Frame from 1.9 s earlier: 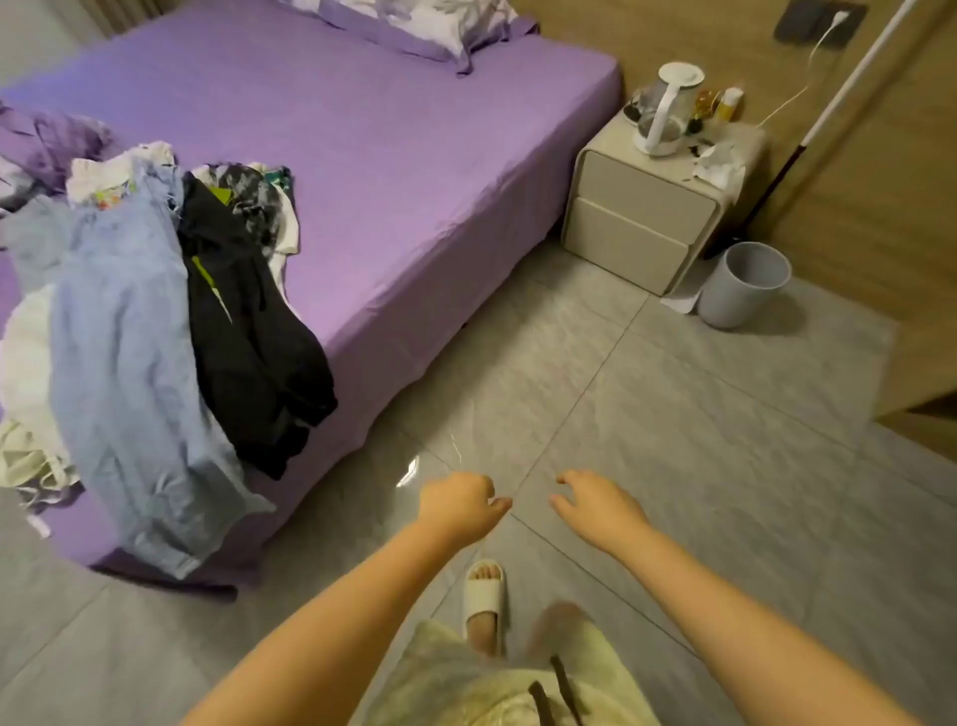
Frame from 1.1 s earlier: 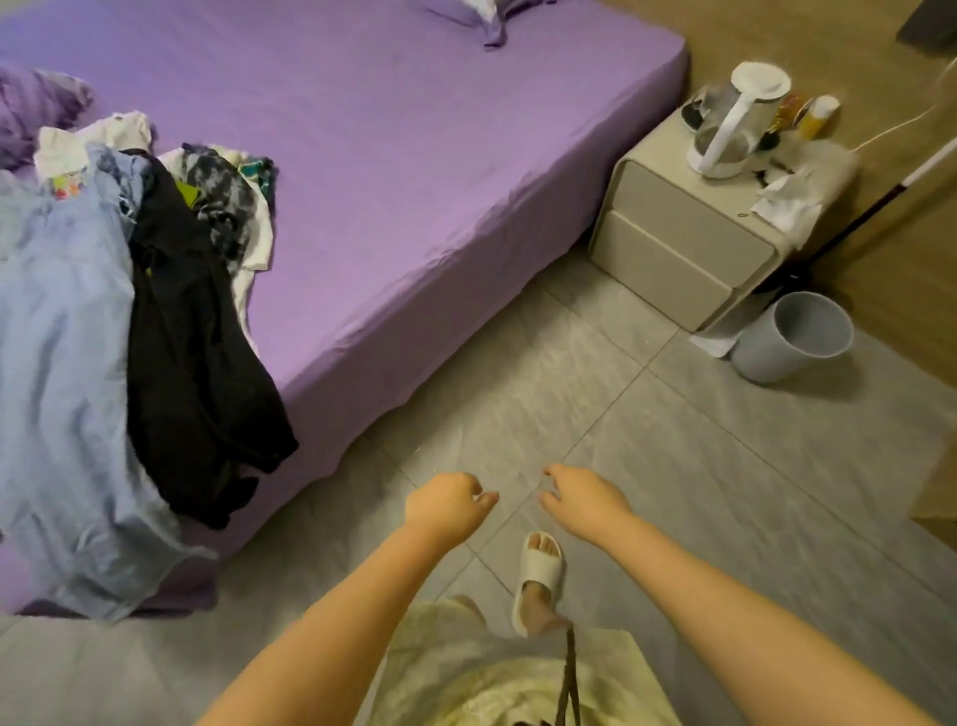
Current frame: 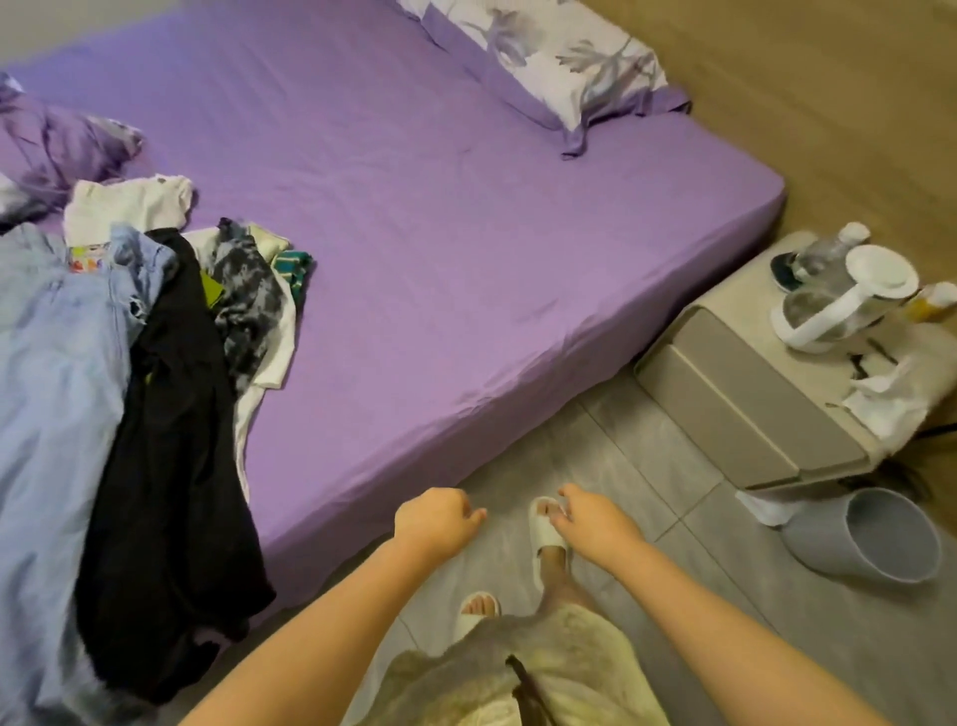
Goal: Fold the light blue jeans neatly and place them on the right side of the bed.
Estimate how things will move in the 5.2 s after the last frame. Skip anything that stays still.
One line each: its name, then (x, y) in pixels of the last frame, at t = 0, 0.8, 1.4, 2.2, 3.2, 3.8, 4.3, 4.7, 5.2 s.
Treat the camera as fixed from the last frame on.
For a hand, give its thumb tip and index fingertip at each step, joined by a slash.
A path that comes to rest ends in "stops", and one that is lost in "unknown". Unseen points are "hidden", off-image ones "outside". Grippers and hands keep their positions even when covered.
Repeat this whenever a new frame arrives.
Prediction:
light blue ripped jeans: (52, 434) (52, 434) (52, 434) (52, 434) (52, 434) (36, 448) (43, 422) (111, 269) (166, 104)
left hand: (483, 504)/(462, 516) (479, 367)/(466, 389) (424, 297)/(412, 316) (336, 286)/(332, 312) (117, 263)/(97, 265) (118, 261)/(93, 263) (112, 245)/(118, 250) (61, 111)/(68, 121) outside
right hand: (550, 507)/(558, 485) (529, 330)/(531, 322) (463, 272)/(463, 264) (354, 250)/(347, 248) (152, 253)/(167, 251) (148, 241)/(153, 237) (175, 234)/(174, 228) (87, 127)/(70, 84) outside

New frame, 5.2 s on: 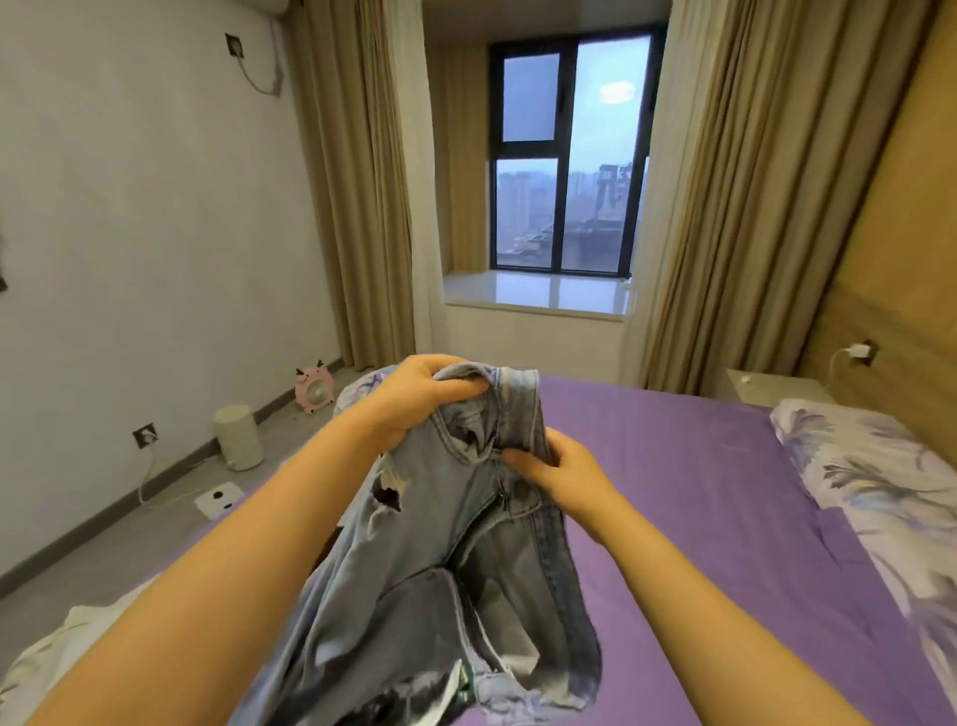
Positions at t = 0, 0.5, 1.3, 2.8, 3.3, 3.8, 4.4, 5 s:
light blue ripped jeans: (441, 561) (684, 554) outside outside outside outside outside outside
left hand: (483, 384)/(493, 377) (624, 352)/(609, 366) (547, 688)/(543, 717) outside outside outside outside outside
right hand: (502, 450)/(500, 436) (715, 392)/(749, 422) outside outside outside outside outside outside

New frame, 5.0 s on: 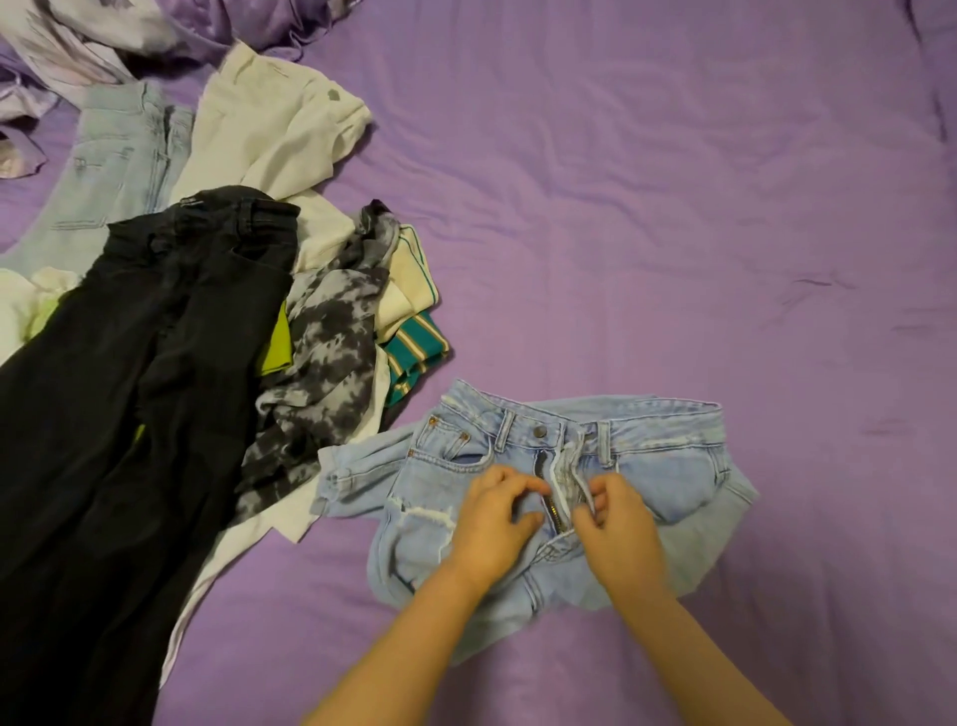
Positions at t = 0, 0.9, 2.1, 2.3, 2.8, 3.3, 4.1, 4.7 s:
light blue ripped jeans: (546, 501) (550, 503) (557, 510) (566, 503) (559, 511) (545, 509) (544, 513) (569, 547)
left hand: (541, 508)/(547, 488) (563, 527)/(567, 514) (554, 526)/(547, 522) (554, 526)/(551, 521) (552, 516)/(542, 513) (544, 434)/(539, 434) (539, 447)/(514, 445) (583, 446)/(584, 454)
right hand: (574, 502)/(583, 498) (579, 526)/(570, 492) (561, 535)/(576, 495) (568, 541)/(585, 503) (548, 543)/(577, 503) (544, 541)/(576, 501) (575, 431)/(566, 380) (605, 474)/(583, 467)

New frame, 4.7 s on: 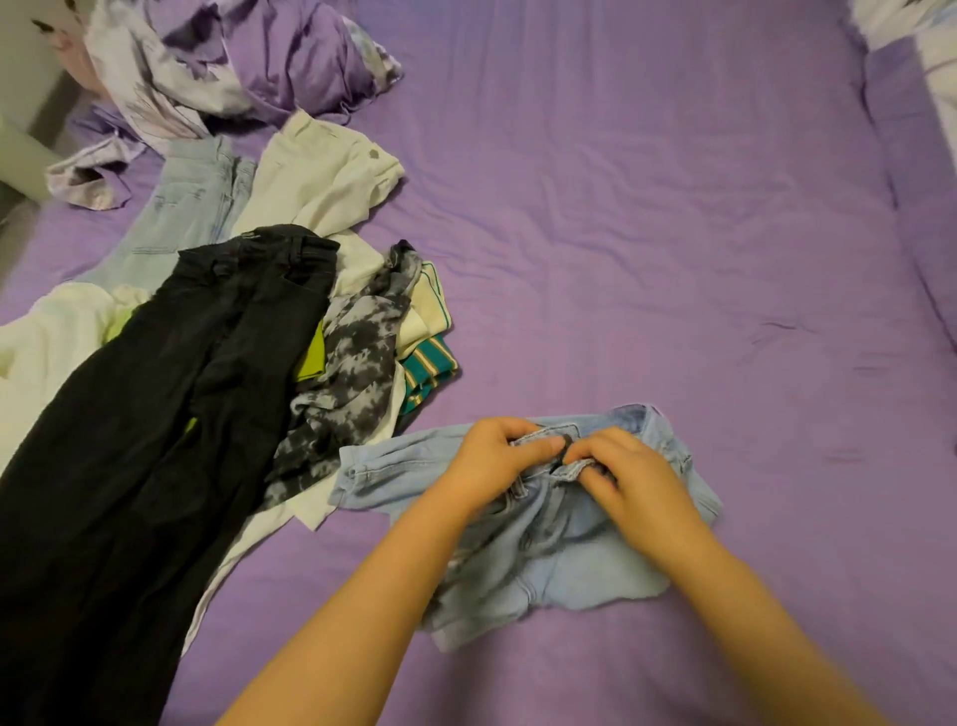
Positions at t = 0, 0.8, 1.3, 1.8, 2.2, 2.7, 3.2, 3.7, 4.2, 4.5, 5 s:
light blue ripped jeans: (546, 524) (730, 718) outside outside outside (648, 675) (645, 641) (733, 634) outside hidden hidden
left hand: (561, 442)/(562, 449) (808, 494)/(752, 470) (915, 499)/(865, 407) outside/(809, 325) outside/(873, 465) (443, 607)/(403, 553) (276, 509)/(293, 481) (416, 489)/(290, 270) unknown
right hand: (578, 466)/(560, 460) (800, 457)/(786, 451) outside (943, 422)/outside unknown

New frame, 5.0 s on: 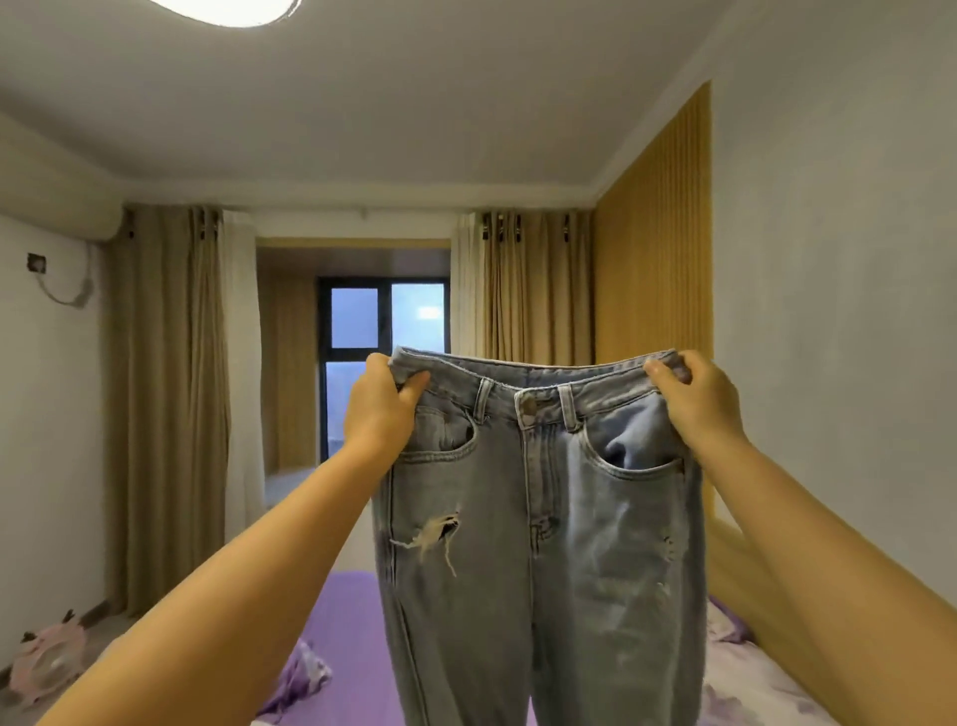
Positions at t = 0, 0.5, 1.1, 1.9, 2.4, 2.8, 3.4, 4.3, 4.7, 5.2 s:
light blue ripped jeans: (541, 539) (505, 614) (472, 642) (453, 616) (417, 689) (415, 702) (426, 687) outside outside outside
left hand: (421, 366)/(404, 372) (459, 471)/(460, 494) (482, 491)/(474, 485) (410, 481)/(368, 423) (409, 558)/(420, 521) (327, 555)/(335, 523) (283, 590)/(284, 563) outside outside outside
right hand: (649, 359)/(659, 377) (540, 484)/(549, 485) (481, 542)/(449, 486) (463, 510)/(467, 505) (438, 611)/(433, 578) (495, 701)/(489, 680) (505, 619)/(510, 600) (596, 697)/(614, 701) outside outside

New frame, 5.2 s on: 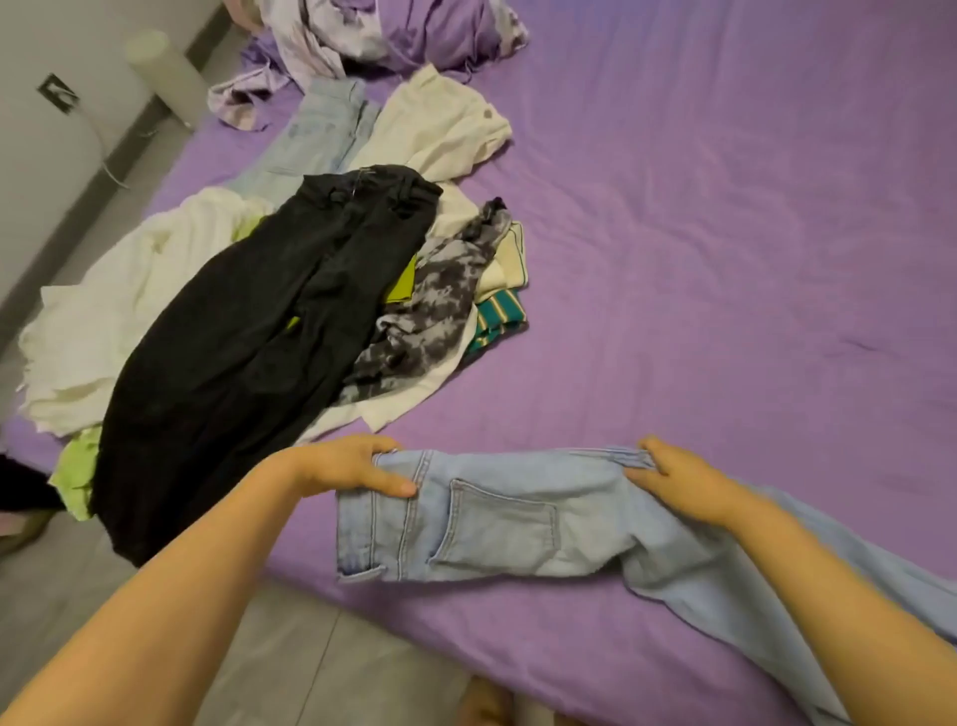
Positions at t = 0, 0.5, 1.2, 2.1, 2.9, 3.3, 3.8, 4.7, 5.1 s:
light blue ripped jeans: (621, 531) (550, 502) (607, 534) (660, 523) (623, 526) (652, 530) (654, 535) (763, 524) (757, 540)
left hand: (414, 494)/(415, 478) (378, 437)/(374, 413) (582, 463)/(591, 419) (787, 530)/(792, 507) (566, 457)/(579, 441) (718, 458)/(720, 451) (756, 489)/(736, 474) (908, 539)/(916, 526) (923, 606)/(947, 590)
right hand: (622, 468)/(633, 465) (551, 428)/(559, 424) (674, 488)/(689, 456) (917, 578)/(919, 588) (635, 481)/(626, 469) (786, 510)/(774, 490) (921, 557)/(935, 575) outside outside

